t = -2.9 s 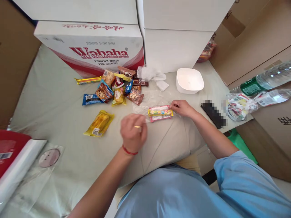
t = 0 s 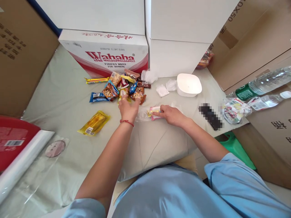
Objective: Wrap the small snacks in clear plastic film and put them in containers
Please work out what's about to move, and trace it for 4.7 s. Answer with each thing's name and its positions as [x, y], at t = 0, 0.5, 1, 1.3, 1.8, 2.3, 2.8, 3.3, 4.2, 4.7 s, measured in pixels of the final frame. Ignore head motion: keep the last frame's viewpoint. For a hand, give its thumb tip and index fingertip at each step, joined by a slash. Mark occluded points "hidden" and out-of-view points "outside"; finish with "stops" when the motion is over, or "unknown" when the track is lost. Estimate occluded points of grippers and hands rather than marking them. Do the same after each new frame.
pink and yellow snack packet: [157, 113] [156, 113] [160, 110] [159, 110] [156, 109] [154, 110] [155, 110] [150, 109] [185, 83] [181, 82]
clear plastic film sheet: [157, 113] [158, 112] [163, 110] [162, 110] [157, 109] [154, 110] [156, 110] [152, 109] [187, 83] hidden
left hand: [137, 98]/[130, 96] [142, 113]/[140, 113] [160, 118]/[161, 109] [160, 118]/[161, 108] [160, 117]/[163, 109] [156, 119]/[153, 113] [143, 113]/[140, 108] [147, 103]/[150, 102] [151, 106]/[150, 106] [151, 106]/[151, 106]
right hand: [166, 115]/[154, 114] [162, 116]/[155, 116] [174, 107]/[171, 105] [172, 107]/[175, 108] [160, 104]/[160, 106] [158, 116]/[154, 109] [161, 112]/[153, 106] [154, 108]/[152, 106] [186, 80]/[187, 79] unknown

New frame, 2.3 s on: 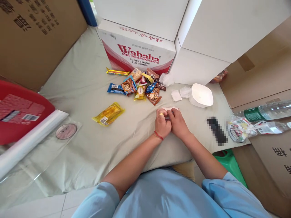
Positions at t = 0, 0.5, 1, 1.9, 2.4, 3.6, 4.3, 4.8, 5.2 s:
pink and yellow snack packet: [167, 113] [167, 113] [166, 112] [199, 94] [195, 92] stops
clear plastic film sheet: [167, 113] [168, 113] [167, 111] [199, 94] hidden hidden hidden hidden hidden
clear plastic film sheet: [186, 92] [186, 92] [186, 92] [186, 92] [186, 92] [168, 110] [176, 107] [183, 113] [179, 111]
left hand: [167, 122]/[167, 116] [156, 114]/[155, 108] [164, 105]/[165, 105] [165, 108]/[164, 108] [165, 108]/[164, 108] [166, 104]/[163, 104] [166, 112]/[165, 107] [177, 117]/[171, 103] [160, 105]/[154, 99]
right hand: [169, 119]/[166, 112] [172, 116]/[166, 109] [171, 112]/[167, 109] [199, 90]/[200, 90] unknown

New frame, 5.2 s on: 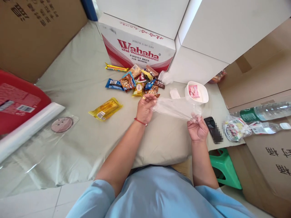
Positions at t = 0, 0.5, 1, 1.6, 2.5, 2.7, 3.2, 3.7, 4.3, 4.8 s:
clear plastic film sheet: [176, 108] [158, 114] [156, 118] [151, 119] [139, 126] [146, 126] [152, 128] stops
brown and blue nut snack packet: [127, 82] [127, 82] [127, 82] [127, 82] [127, 82] [127, 82] [127, 82] [126, 81] [156, 74] [158, 82]
left hand: [157, 101]/[152, 96] [127, 109]/[122, 106] [173, 119]/[168, 126] [148, 126]/[145, 129] unknown
right hand: [197, 118]/[199, 118] [186, 121]/[187, 121] [176, 139]/[173, 139] [174, 139]/[170, 136] [168, 115]/[169, 116] [167, 115]/[169, 116] [180, 110]/[181, 111] [130, 83]/[135, 79] [158, 78]/[160, 75] [142, 79]/[145, 77]

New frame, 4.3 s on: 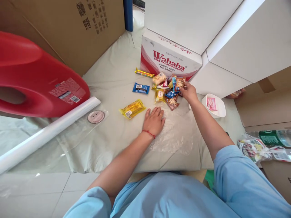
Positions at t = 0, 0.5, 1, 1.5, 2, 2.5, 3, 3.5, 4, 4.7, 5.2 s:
clear plastic film sheet: [173, 132] [173, 132] [173, 132] [173, 132] [173, 132] [173, 132] [173, 132] [175, 133] [170, 124] [172, 126] [171, 128]
white and dark red snack packet: hidden [164, 85] [180, 85] [173, 125] [179, 132] [184, 126] [181, 130] [181, 130] [181, 130] [174, 131] [175, 131]
brown and blue nut snack packet: [178, 84] [179, 91] stops
left hand: [164, 118]/[164, 111] [164, 118]/[164, 111] [164, 118]/[164, 111] [163, 117]/[163, 109] [161, 127]/[160, 117] [159, 126]/[158, 116] [152, 146]/[156, 135] [148, 141]/[148, 142] [148, 120]/[147, 125] [147, 124]/[141, 127] [155, 123]/[148, 126]
right hand: [180, 87]/[181, 84] [166, 87]/[168, 85] [182, 88]/[181, 86] [181, 133]/[176, 133] [177, 138]/[174, 128] [179, 131]/[177, 119] [187, 149]/[185, 138] [195, 143]/[190, 142] [189, 120]/[184, 115] [169, 132]/[164, 127] [170, 131]/[165, 126]

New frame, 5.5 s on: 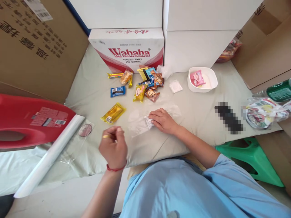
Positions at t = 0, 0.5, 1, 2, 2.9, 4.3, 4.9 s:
left hand: [123, 129]/[123, 128] [148, 124]/[146, 119] [158, 132]/[163, 126] [155, 128]/[158, 120] [155, 126]/[157, 120] [134, 120]/[131, 122] [159, 129]/[160, 120]
right hand: [151, 122]/[147, 119] [159, 112]/[153, 109] [155, 111]/[152, 106] [151, 103]/[149, 101] [150, 107]/[150, 105] [154, 128]/[151, 131] [171, 118]/[170, 112]

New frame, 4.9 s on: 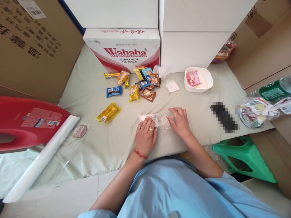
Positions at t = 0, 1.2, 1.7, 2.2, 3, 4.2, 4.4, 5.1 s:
clear plastic film sheet: [155, 121] [138, 128] [174, 113] [204, 76] hidden hidden hidden hidden
clear plastic film sheet: [172, 87] [172, 87] [172, 87] [172, 87] [172, 87] [164, 108] [166, 116] [156, 117]
white and dark red snack packet: [150, 121] [135, 129] [174, 113] [204, 76] hidden [192, 80] stops
left hand: [155, 129]/[156, 120] [133, 137]/[138, 134] [148, 120]/[147, 115] [152, 119]/[154, 117] [151, 119]/[154, 117] [144, 117]/[144, 119] [139, 117]/[141, 117] [137, 113]/[141, 119]
right hand: [167, 118]/[166, 112] [141, 124]/[138, 119] [182, 106]/[176, 103] [205, 72]/[202, 70] [193, 69]/[191, 71] [170, 109]/[170, 108] [168, 110]/[169, 110] [172, 110]/[174, 110]

